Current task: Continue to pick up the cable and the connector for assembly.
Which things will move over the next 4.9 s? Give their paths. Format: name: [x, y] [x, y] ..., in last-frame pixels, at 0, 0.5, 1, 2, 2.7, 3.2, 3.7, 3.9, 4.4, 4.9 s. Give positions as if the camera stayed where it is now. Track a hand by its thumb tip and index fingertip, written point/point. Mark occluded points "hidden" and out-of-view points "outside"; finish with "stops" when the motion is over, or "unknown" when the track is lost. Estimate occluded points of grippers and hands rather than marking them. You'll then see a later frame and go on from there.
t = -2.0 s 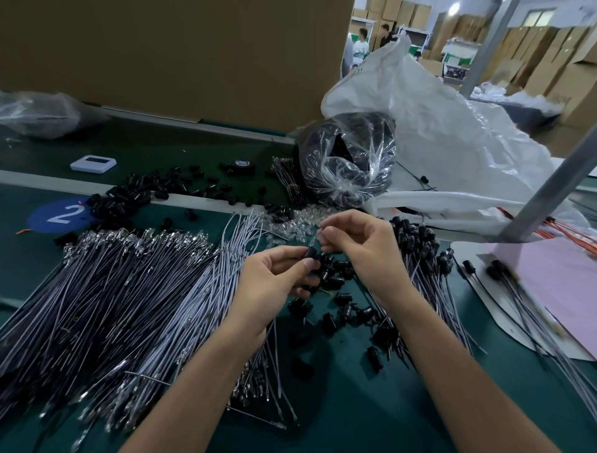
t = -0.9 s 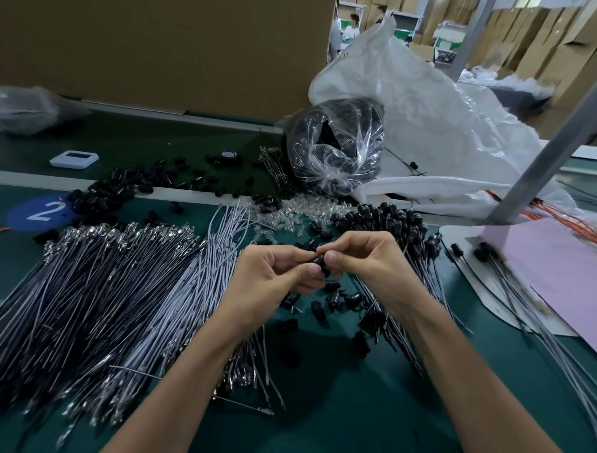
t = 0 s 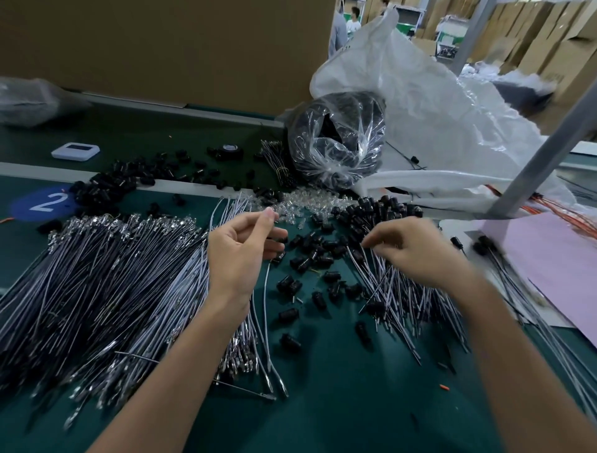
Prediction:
light grey cable: hidden hidden hidden [308, 234] [346, 259] [340, 255] [350, 239] [355, 234] [358, 223] [351, 226]
black cable: hidden hidden hidden hidden hidden hidden [337, 235] [338, 231] [354, 218] [347, 221]
left hand: [269, 210]/[280, 217] [251, 239]/[233, 215] [206, 243]/[212, 237] [301, 244]/[300, 244] [129, 275]/[132, 267] [223, 232]/[227, 229] [330, 235]/[341, 229] [338, 233]/[343, 226] [298, 322]/[289, 302] [297, 322]/[306, 307]
right hand: [375, 245]/[358, 245] [328, 254]/[320, 249] [324, 256]/[316, 251] [306, 245]/[300, 246] [351, 224]/[339, 229] [341, 225]/[332, 233] [340, 229]/[335, 226] [345, 229]/[341, 224] [360, 220]/[355, 218] [349, 229]/[345, 229]

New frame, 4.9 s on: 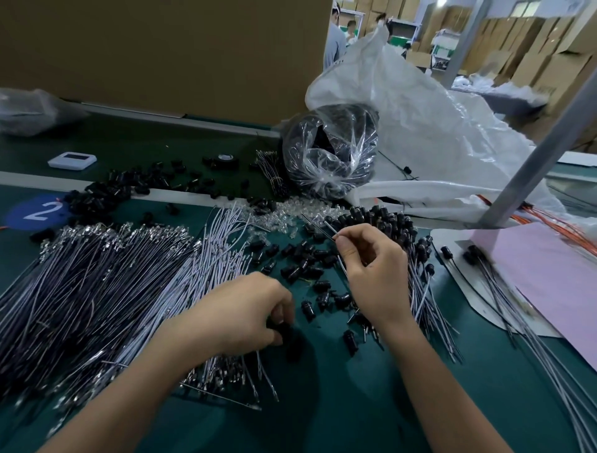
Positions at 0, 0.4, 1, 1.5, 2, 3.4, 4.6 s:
light grey cable: [340, 236] [336, 237] [331, 244] [326, 244] [321, 254] [317, 253] [294, 231]
black cable: [336, 232] [333, 232] [327, 242] [311, 248] [308, 250] [306, 250] [294, 227]
black socket connector: [281, 330] [290, 239] [284, 232] [295, 246] [281, 242] [296, 247] [243, 226]
left hand: [286, 331]/[295, 316] [290, 242]/[295, 229] [278, 235]/[281, 225] [293, 244]/[294, 237] [275, 236]/[278, 235] [293, 243]/[292, 237] [233, 222]/[243, 215]
right hand: [338, 239]/[334, 239] [334, 238]/[331, 240] [324, 244]/[323, 247] [323, 243]/[320, 241] [320, 254]/[319, 248] [321, 252]/[320, 247] [328, 241]/[341, 236]

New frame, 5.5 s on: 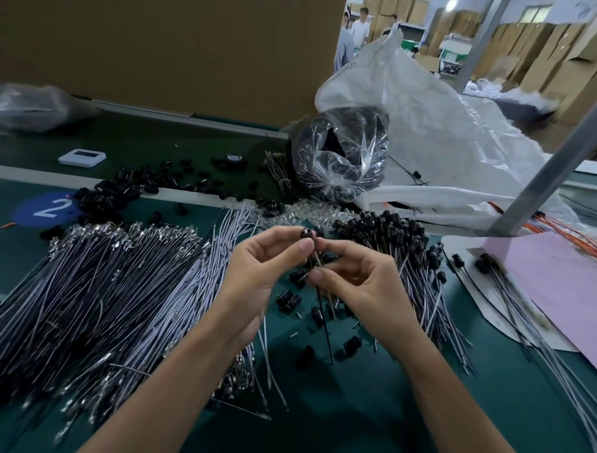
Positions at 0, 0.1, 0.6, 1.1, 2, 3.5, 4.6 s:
light grey cable: [324, 280] [323, 278] [326, 284] [322, 288] [323, 291] [331, 311] [340, 332]
black cable: [320, 301] [319, 300] [321, 306] [315, 311] [318, 311] [309, 319] [318, 331]
black socket connector: [308, 236] [305, 236] [315, 239] [310, 254] [308, 255] [307, 256] [317, 273]
left hand: [313, 248]/[315, 235] [309, 245]/[312, 230] [318, 248]/[318, 232] [310, 239]/[310, 229] [307, 243]/[306, 241] [301, 239]/[297, 217] [317, 259]/[318, 246]
right hand: [311, 273]/[311, 239] [312, 274]/[306, 255] [314, 266]/[305, 271] [307, 270]/[302, 274] [309, 269]/[308, 272] [302, 272]/[303, 274] [314, 265]/[316, 263]

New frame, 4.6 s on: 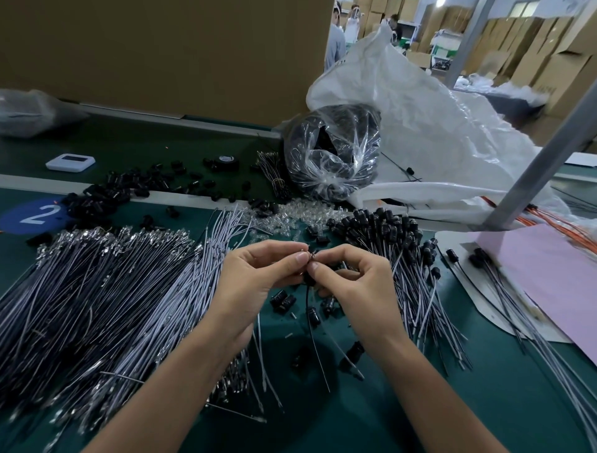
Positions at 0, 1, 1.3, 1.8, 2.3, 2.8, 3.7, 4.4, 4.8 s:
light grey cable: [334, 332] [321, 332] [318, 322] [315, 317] [322, 306] [309, 297] [317, 278] stops
black cable: [312, 332] [318, 330] [313, 320] [314, 317] [316, 312] [305, 311] [298, 297] [303, 297] [296, 297]
black socket connector: [310, 273] [308, 266] [301, 257] [297, 258] [304, 245] [301, 238] [303, 237] [304, 240] [306, 242]
left hand: [309, 259]/[310, 246] [309, 259]/[312, 248] [303, 250]/[307, 240] [290, 246]/[294, 237] [315, 263]/[319, 253] [308, 252]/[304, 226] [309, 251]/[309, 225] [318, 252]/[318, 230] [315, 257]/[317, 241]
right hand: [307, 265]/[309, 263] [303, 266]/[309, 256] [298, 271]/[299, 258] [296, 274]/[292, 280] [304, 266]/[297, 267] [289, 276]/[287, 278] [304, 260]/[296, 257] [308, 258]/[305, 251] [309, 262]/[307, 261]

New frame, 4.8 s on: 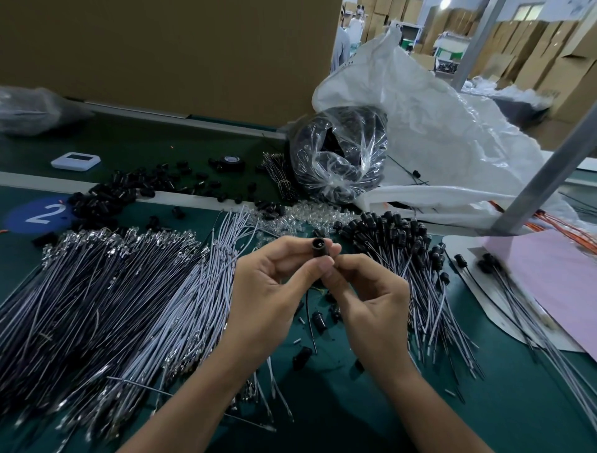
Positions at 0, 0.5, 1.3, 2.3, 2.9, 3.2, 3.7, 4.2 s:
light grey cable: [331, 288] [326, 286] [329, 288] [331, 289] [237, 323] [236, 321] hidden hidden
black cable: [308, 304] [311, 317] [318, 319] [309, 314] [239, 323] [238, 321] hidden hidden
black socket connector: [319, 248] [311, 247] [316, 249] [318, 250] [281, 238] [276, 245] [297, 249] [296, 252]
left hand: [328, 262]/[330, 247] [324, 258]/[329, 240] [327, 264]/[328, 243] [327, 264]/[328, 240] [285, 243]/[289, 243] [278, 245]/[281, 243] [291, 252]/[291, 246] [294, 257]/[296, 248]
right hand: [320, 267]/[319, 266] [321, 268]/[317, 263] [319, 269]/[321, 263] [314, 270]/[313, 273] [344, 258]/[329, 252] [334, 261]/[315, 246] [316, 236]/[305, 236] [307, 252]/[306, 253]

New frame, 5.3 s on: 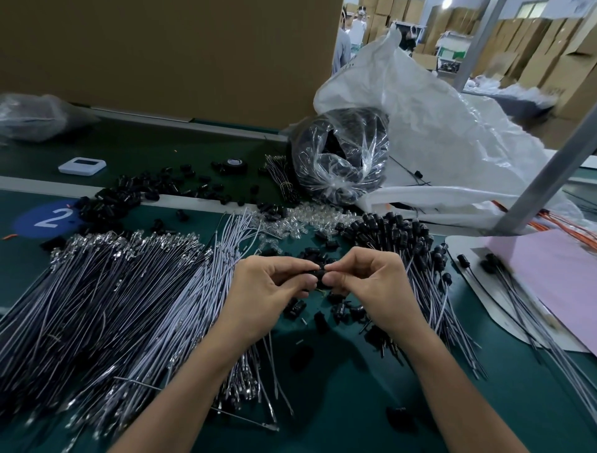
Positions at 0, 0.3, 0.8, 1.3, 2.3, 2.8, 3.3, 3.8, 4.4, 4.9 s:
black socket connector: [318, 276] [321, 279] [398, 250] hidden hidden hidden hidden hidden hidden hidden
light grey cable: hidden hidden hidden [263, 343] [268, 351] [329, 258] [337, 259] [332, 256] [327, 259] [335, 261]
black cable: hidden hidden hidden hidden hidden hidden hidden hidden [248, 246] [310, 271]
left hand: [313, 280]/[319, 266] [317, 284]/[321, 268] [293, 237]/[314, 238] [228, 229]/[226, 216] [242, 238]/[246, 226] [287, 258]/[295, 250] [157, 282]/[160, 287] [142, 280]/[155, 277] [240, 260]/[262, 246] [315, 259]/[304, 190]
right hand: [320, 280]/[326, 272] [320, 284]/[325, 276] [408, 241]/[394, 241] [409, 237]/[400, 223] [273, 313]/[286, 326] [323, 268]/[326, 246] [329, 256]/[326, 258] [325, 259]/[321, 261] [321, 262]/[317, 263] [330, 258]/[325, 261]

